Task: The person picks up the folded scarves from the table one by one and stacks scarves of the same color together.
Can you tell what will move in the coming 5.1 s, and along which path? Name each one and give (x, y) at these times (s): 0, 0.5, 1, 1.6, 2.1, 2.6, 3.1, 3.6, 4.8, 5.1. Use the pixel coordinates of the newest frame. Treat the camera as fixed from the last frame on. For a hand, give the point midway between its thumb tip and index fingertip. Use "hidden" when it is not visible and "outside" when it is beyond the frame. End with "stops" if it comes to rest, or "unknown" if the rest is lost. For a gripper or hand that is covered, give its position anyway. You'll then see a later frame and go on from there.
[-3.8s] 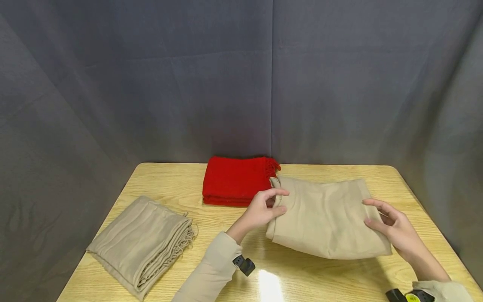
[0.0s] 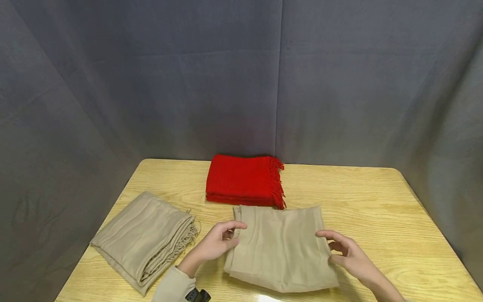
left hand: (245, 229) (241, 234) (227, 229) (208, 221) (192, 222) (176, 218) (159, 215) (146, 211) (144, 206) (145, 206)
right hand: (318, 239) (318, 244) (322, 249) (307, 239) (274, 239) (253, 235) (242, 229) (220, 235) (194, 242) (191, 242)

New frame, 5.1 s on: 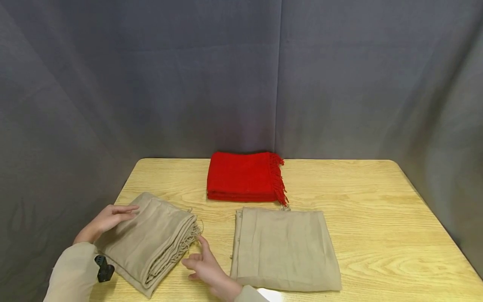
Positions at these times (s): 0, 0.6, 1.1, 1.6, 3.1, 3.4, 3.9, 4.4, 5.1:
folded beige fringed scarf: (148, 241) (148, 241) (148, 241) (151, 243) (156, 245) (156, 245) (156, 244) (156, 243) (162, 239)
left hand: (145, 207) (144, 210) (145, 214) (146, 214) (146, 222) (146, 222) (144, 222) (144, 220) (150, 216)
right hand: (194, 241) (189, 240) (187, 239) (189, 238) (189, 233) (188, 233) (192, 236) (191, 233) (198, 227)

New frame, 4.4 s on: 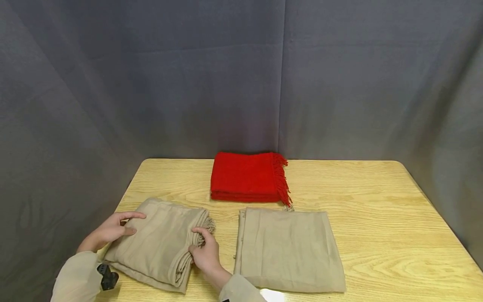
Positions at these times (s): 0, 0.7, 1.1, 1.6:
folded beige fringed scarf: (161, 242) (166, 238) (169, 234) hidden
left hand: (149, 219) (155, 215) (157, 212) unknown
right hand: (195, 233) (202, 227) (206, 222) unknown

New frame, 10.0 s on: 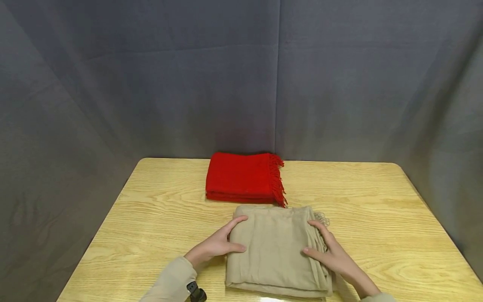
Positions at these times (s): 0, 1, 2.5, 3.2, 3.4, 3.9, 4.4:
folded beige fringed scarf: (277, 249) (278, 247) (289, 244) (297, 239) (300, 237) (304, 233) (308, 230)
left hand: (248, 227) (255, 227) (262, 224) (271, 219) (272, 218) (276, 214) (280, 210)
right hand: (302, 229) (305, 232) (316, 229) (325, 224) (327, 223) (331, 218) (336, 214)

